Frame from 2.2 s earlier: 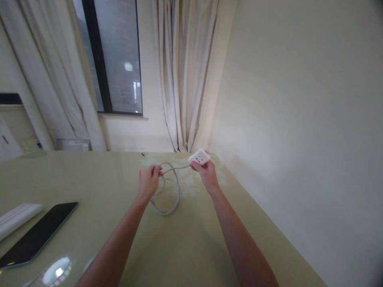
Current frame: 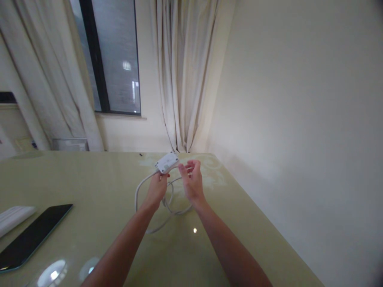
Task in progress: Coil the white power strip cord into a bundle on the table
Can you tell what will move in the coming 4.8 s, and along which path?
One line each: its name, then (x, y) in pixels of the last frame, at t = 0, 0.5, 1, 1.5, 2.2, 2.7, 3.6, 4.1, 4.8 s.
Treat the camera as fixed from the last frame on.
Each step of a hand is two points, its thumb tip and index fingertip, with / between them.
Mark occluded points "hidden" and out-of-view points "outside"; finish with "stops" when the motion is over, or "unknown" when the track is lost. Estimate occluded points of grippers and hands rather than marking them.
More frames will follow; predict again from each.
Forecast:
white power strip with cord: (167, 163) (203, 156) (223, 155) (247, 158) (230, 152) (220, 152) (214, 152) (164, 177) (167, 169)
right hand: (180, 164)/(185, 163) (203, 153)/(207, 150) (227, 152)/(231, 154) (249, 154)/(257, 158) (231, 148)/(241, 145) (219, 150)/(225, 143) (216, 150)/(219, 148) (177, 173)/(176, 177) (194, 164)/(189, 162)

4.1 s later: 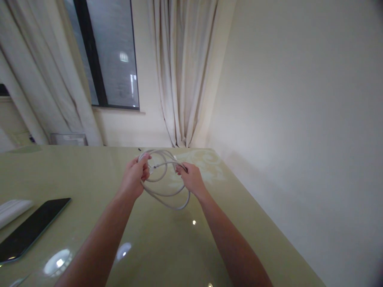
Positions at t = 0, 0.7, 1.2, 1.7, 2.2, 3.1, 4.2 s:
white power strip with cord: (163, 171) (166, 163) (152, 157) (143, 153) (154, 163) (114, 173) (172, 184)
left hand: (151, 152)/(150, 158) (137, 155)/(139, 158) (121, 154)/(124, 157) (124, 150)/(127, 155) (137, 154)/(138, 158) (139, 153)/(145, 155) (159, 157)/(160, 161)
right hand: (176, 168)/(175, 171) (192, 159)/(188, 156) (202, 151)/(202, 151) (188, 165)/(185, 164) (171, 186)/(172, 161) unknown

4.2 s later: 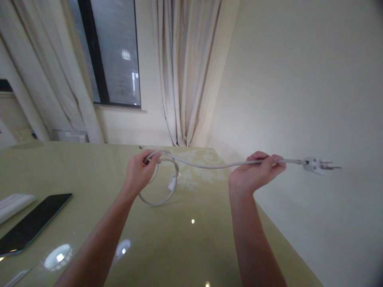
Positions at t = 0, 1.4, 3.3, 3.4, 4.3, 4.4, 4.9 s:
white power strip with cord: (172, 183) (179, 187) (174, 179) (173, 180) (133, 160) stops
left hand: (160, 155)/(160, 159) (176, 162)/(177, 170) unknown
right hand: (280, 154)/(271, 159) (181, 166)/(185, 169) (270, 144)/(254, 144) (267, 143)/(251, 144) (267, 144)/(253, 144) (267, 144)/(253, 144) (258, 142)/(246, 143)

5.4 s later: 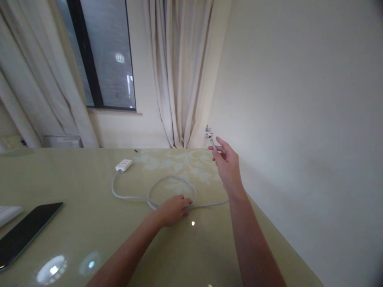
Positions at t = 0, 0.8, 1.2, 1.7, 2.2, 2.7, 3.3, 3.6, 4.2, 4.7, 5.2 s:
white power strip with cord: (124, 165) (126, 165) (125, 165) (126, 165) (126, 166) (125, 167) (128, 172) (131, 177) (132, 179) (133, 176) (142, 165)
left hand: (186, 212)/(190, 205) (208, 244)/(209, 241) (207, 230)/(203, 228) (164, 187)/(165, 185) (170, 202)/(167, 201) (173, 179)/(172, 188) (165, 163)/(162, 174) (169, 163)/(167, 175) (169, 177)/(168, 169) (179, 175)/(178, 190) (150, 165)/(152, 166)
right hand: (213, 150)/(215, 138) (180, 180)/(176, 182) (196, 172)/(192, 175) (213, 199)/(208, 195) (211, 192)/(211, 192) (216, 178)/(214, 181) (160, 190)/(164, 177) (165, 183)/(168, 182) (169, 176)/(172, 184) (179, 162)/(177, 173) (171, 192)/(175, 196)

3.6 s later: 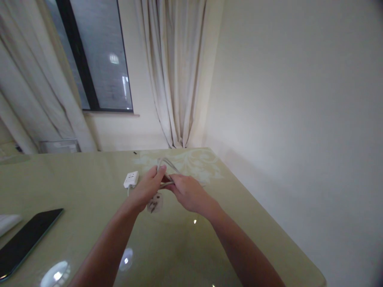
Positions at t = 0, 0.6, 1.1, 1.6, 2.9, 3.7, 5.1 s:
white power strip with cord: (131, 179) (132, 181) (133, 179) (142, 167) (154, 205) (153, 223) (139, 162)
left hand: (169, 164)/(167, 176) (169, 178)/(167, 169) (179, 176)/(178, 190) (150, 167)/(152, 168) (155, 158)/(159, 168) (166, 161)/(170, 173) (156, 164)/(155, 171)
right hand: (166, 184)/(168, 183) (169, 176)/(172, 185) (178, 162)/(176, 173) (172, 192)/(175, 196) (204, 151)/(199, 157) (195, 161)/(188, 167) (202, 150)/(197, 155)

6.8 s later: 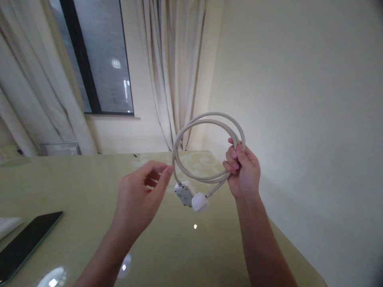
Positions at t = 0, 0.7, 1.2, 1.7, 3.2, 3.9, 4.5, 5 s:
white power strip with cord: (184, 194) (178, 203) (181, 204) (181, 200) (212, 191) (212, 185) stops
left hand: (169, 180)/(165, 164) (165, 162)/(173, 170) (170, 164)/(174, 171) (175, 172)/(175, 177) (198, 178)/(193, 177) (164, 211)/(160, 222) (174, 220)/(172, 234) (172, 225)/(166, 239)
right hand: (236, 144)/(230, 142) (222, 145)/(211, 145) (215, 153)/(214, 167) (200, 159)/(205, 177) (218, 173)/(217, 173) (170, 206)/(170, 194) (165, 228)/(165, 227) (161, 228)/(160, 224)

